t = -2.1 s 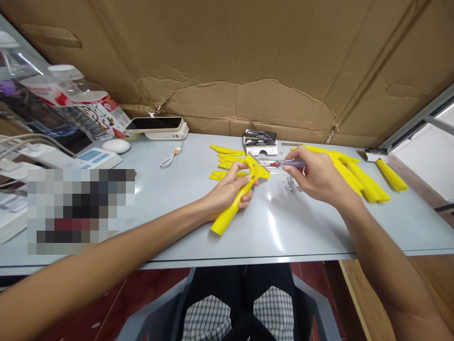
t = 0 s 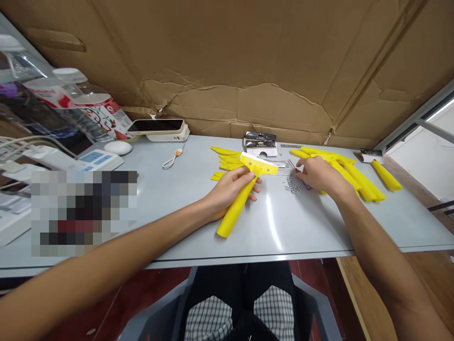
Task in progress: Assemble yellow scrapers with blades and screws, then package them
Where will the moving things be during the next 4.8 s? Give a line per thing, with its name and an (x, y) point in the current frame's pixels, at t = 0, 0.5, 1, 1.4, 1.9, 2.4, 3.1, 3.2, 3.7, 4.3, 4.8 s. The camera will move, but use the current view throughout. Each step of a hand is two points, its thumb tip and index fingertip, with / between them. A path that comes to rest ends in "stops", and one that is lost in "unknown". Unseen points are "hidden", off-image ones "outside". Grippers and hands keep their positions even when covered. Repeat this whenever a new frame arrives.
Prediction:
yellow scraper with blade: (240, 201) (246, 200) (248, 194) (255, 188) (282, 152) (282, 160) (289, 155) (290, 154) (314, 143) (304, 150) (305, 155)
small purple-handled screwdriver: (296, 169) (299, 172) (302, 177) stops
black and white packaging card: (261, 148) (261, 148) (261, 148) (261, 148) (258, 142) (260, 144) (262, 148) (265, 156) (275, 175) (279, 180) (284, 182)
left hand: (258, 173)/(256, 178) (260, 171)/(257, 173) (258, 170)/(252, 170) (260, 169)/(253, 169) (255, 152)/(247, 142) unknown
right hand: (297, 173)/(297, 172) (292, 162)/(289, 160) (256, 203)/(256, 210) (247, 203)/(253, 198) (270, 164)/(278, 165) (271, 173)/(278, 172) (280, 162)/(287, 167) (280, 161)/(287, 167) (296, 147)/(304, 151) (283, 161)/(288, 159) (280, 166)/(283, 173)

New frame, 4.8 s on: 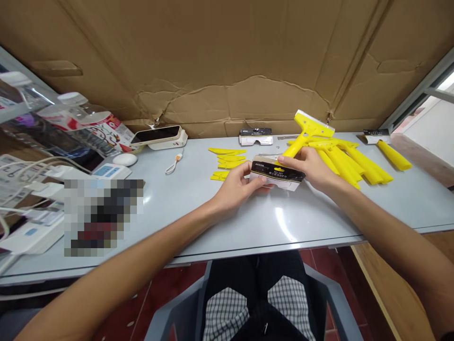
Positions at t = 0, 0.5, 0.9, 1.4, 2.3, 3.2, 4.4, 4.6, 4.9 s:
yellow scraper with blade: (298, 144) (292, 150) (283, 157) (273, 164) (252, 210) (271, 197) (267, 202) stops
black and white packaging card: (277, 173) (270, 171) (269, 176) (268, 177) (262, 172) (251, 162) (258, 173) stops
left hand: (270, 178)/(270, 171) (264, 168)/(257, 168) (272, 183)/(265, 170) (273, 184)/(263, 169) (265, 178)/(261, 169) (251, 166)/(242, 152) (240, 204)/(244, 192) (240, 208)/(240, 195) (243, 208)/(238, 186)
right hand: (273, 157)/(279, 165) (271, 166)/(277, 166) (278, 151)/(280, 156) (286, 149)/(288, 152) (271, 183)/(277, 182) (262, 192)/(269, 178) (286, 193)/(281, 195) (284, 199)/(278, 193) (276, 202)/(277, 184)

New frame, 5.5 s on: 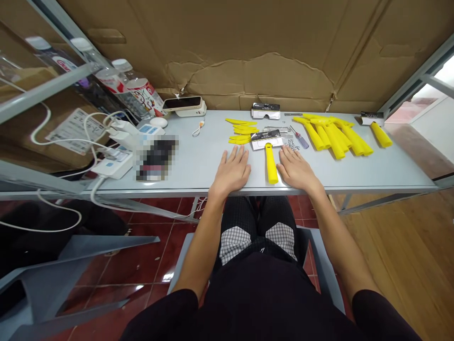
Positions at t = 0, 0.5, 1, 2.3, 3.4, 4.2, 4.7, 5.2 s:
yellow scraper with blade: (270, 161) (270, 161) (270, 161) hidden (392, 124) hidden hidden (369, 131)
black and white packaging card: (266, 139) (266, 139) (266, 139) (289, 172) (375, 104) (368, 111) (364, 116) (364, 116)
yellow scraper handle: hidden hidden hidden hidden hidden hidden (358, 145) (317, 137)
left hand: (249, 165)/(247, 151) (249, 165)/(247, 151) (249, 165)/(248, 152) (249, 166)/(251, 155) (248, 167)/(250, 157) (248, 167)/(250, 158) (248, 167)/(251, 157) (255, 141)/(256, 133)
right hand: (278, 164)/(280, 151) (278, 165)/(280, 151) (280, 162)/(279, 153) (298, 182)/(287, 180) (383, 102)/(391, 121) unknown

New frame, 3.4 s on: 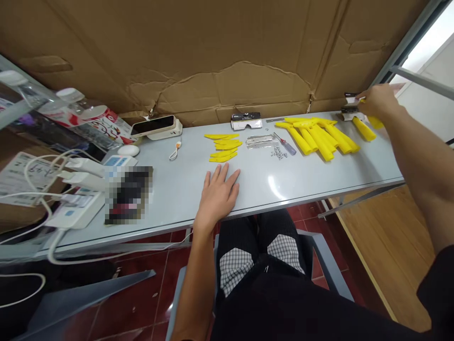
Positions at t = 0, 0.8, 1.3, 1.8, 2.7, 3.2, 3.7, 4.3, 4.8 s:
yellow scraper with blade: (373, 117) hidden hidden (353, 128) stops
black and white packaging card: (353, 99) (348, 108) (345, 113) stops
yellow scraper handle: hidden hidden (345, 142) (303, 143) (268, 180) (270, 183) (264, 184) (264, 173) (261, 170)
left hand: (236, 184)/(238, 172) (236, 185)/(238, 173) (237, 185)/(238, 173) (238, 159)/(239, 149) (253, 161)/(253, 156) (254, 163)/(254, 159) (252, 162)/(253, 158) (248, 157)/(246, 153) (243, 155)/(247, 153)

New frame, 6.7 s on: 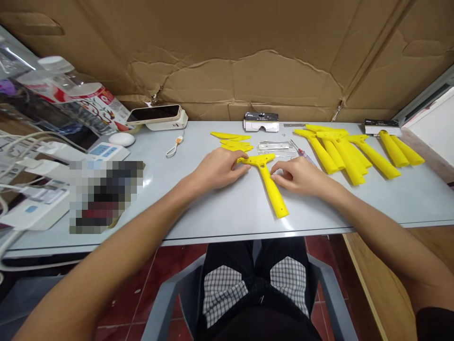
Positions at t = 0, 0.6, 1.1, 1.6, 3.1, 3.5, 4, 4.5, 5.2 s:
yellow scraper handle: (271, 185) (276, 193) stops
metal scraper blade: hidden hidden (270, 147) (271, 146) (263, 153) (262, 154) (255, 143) (261, 157) (265, 158)
left hand: (248, 167)/(246, 161) (251, 167)/(254, 162) (253, 163)/(254, 168) (251, 164)/(252, 167) (250, 153)/(248, 158) (252, 155)/(249, 159) (265, 159)/(257, 159) (253, 165)/(251, 173) (257, 172)/(251, 163)
right hand: (275, 177)/(273, 178) (292, 156)/(288, 158) (284, 143)/(282, 142) (285, 148)/(284, 150) (278, 149)/(277, 156) (280, 150)/(278, 155) (264, 164)/(269, 160) (270, 149)/(272, 146) (272, 156)/(275, 156)

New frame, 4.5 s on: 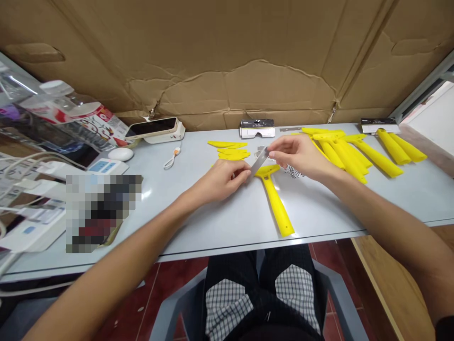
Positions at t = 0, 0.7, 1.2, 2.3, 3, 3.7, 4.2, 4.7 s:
yellow scraper handle: (276, 199) (276, 199) (273, 192) (269, 200) (263, 204) (266, 204) stops
left hand: (250, 172)/(249, 180) (255, 179)/(249, 170) (253, 161)/(246, 162) (251, 160)/(251, 158) (248, 161)/(249, 162) (247, 164)/(249, 164) (246, 165)/(245, 160) (245, 165)/(241, 153)
right hand: (265, 155)/(268, 152) (269, 161)/(272, 162) (268, 156)/(272, 156) (263, 153)/(269, 156) (267, 160)/(268, 158) (267, 161)/(266, 159) (267, 161)/(266, 157) (268, 161)/(267, 154)

